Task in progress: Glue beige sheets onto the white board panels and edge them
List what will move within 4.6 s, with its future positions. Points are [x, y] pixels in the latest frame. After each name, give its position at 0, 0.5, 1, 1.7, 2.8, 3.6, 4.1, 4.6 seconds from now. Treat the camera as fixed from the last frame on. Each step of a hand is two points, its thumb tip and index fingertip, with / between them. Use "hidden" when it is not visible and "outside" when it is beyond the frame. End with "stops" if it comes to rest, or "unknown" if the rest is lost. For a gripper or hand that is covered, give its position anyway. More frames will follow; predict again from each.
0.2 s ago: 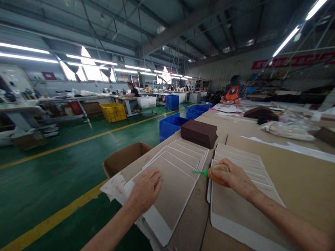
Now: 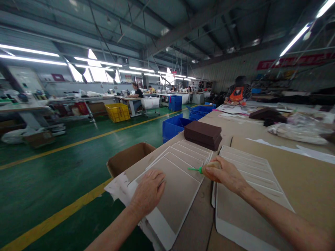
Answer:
amber glue bottle with green nozzle: [210, 169] [187, 156] [195, 148] [227, 190] [182, 161] [293, 163] [224, 188] [210, 182]
right hand: [208, 168]/[210, 167] [187, 155]/[189, 154] [196, 144]/[192, 146] [223, 186]/[225, 186] [180, 160]/[183, 159] [301, 159]/[281, 150] [223, 178]/[223, 182] [209, 178]/[210, 179]

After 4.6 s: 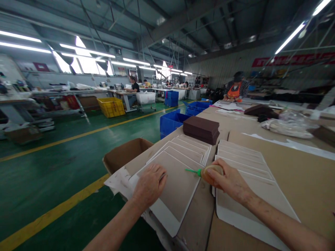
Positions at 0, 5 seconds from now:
right hand: [210, 170]/[211, 170] outside

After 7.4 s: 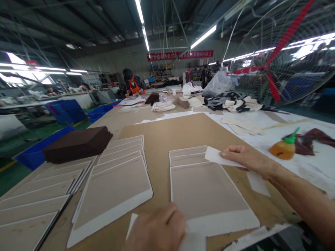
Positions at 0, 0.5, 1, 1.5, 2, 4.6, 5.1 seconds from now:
bunch of white fabric strips: [189, 241] [175, 208] [172, 209] [171, 209] [171, 208] hidden hidden
white fabric strip: [236, 162] [197, 170] [191, 169] [188, 170] [189, 170] [194, 169] [192, 165]
left hand: [185, 228]/[183, 241] [181, 201]/[190, 200] [179, 211]/[184, 183] [179, 213]/[181, 179] [179, 212]/[181, 177] unknown
right hand: [220, 153]/[224, 160] [188, 166]/[195, 168] [184, 167]/[190, 169] [183, 167]/[190, 170] [184, 168]/[190, 170] [215, 164]/[216, 158] [213, 164]/[209, 165]

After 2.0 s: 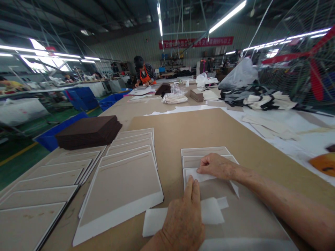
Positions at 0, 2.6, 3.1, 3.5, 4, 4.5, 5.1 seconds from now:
bunch of white fabric strips: [183, 217] hidden hidden hidden [182, 183] [191, 188] [216, 195]
white fabric strip: [207, 176] [209, 175] [209, 173] [207, 174] [215, 173] stops
right hand: [198, 171]/[205, 174] [237, 171]/[237, 163] [237, 172]/[231, 172] [242, 177]/[233, 181] [230, 180]/[224, 182] [199, 171]/[198, 178] [240, 151]/[234, 156]

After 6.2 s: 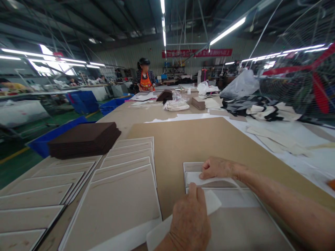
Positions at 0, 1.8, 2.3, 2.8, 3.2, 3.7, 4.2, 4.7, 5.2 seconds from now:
bunch of white fabric strips: [181, 220] [205, 204] [205, 205] [205, 205] [205, 204] [205, 203] [200, 199] [219, 207] [217, 214]
left hand: [200, 213]/[200, 194] [192, 209]/[194, 183] unknown
right hand: [202, 178]/[209, 179] [241, 181]/[239, 175] [241, 177]/[239, 172] [241, 178]/[238, 173] [254, 171]/[249, 165] [229, 185]/[230, 192] [239, 173]/[240, 181] [233, 199]/[230, 203] [231, 190]/[223, 194]

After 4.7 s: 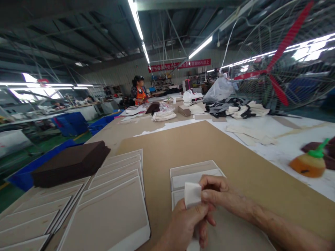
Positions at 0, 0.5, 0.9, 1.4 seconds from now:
bunch of white fabric strips: [193, 202] [194, 210] [191, 212] [195, 220]
left hand: [211, 202]/[211, 212] [202, 192]/[203, 201] [198, 192]/[196, 194] [203, 196]/[195, 191]
right hand: [201, 193]/[204, 197] [201, 186]/[201, 192] [201, 193]/[206, 197] [201, 189]/[208, 197]

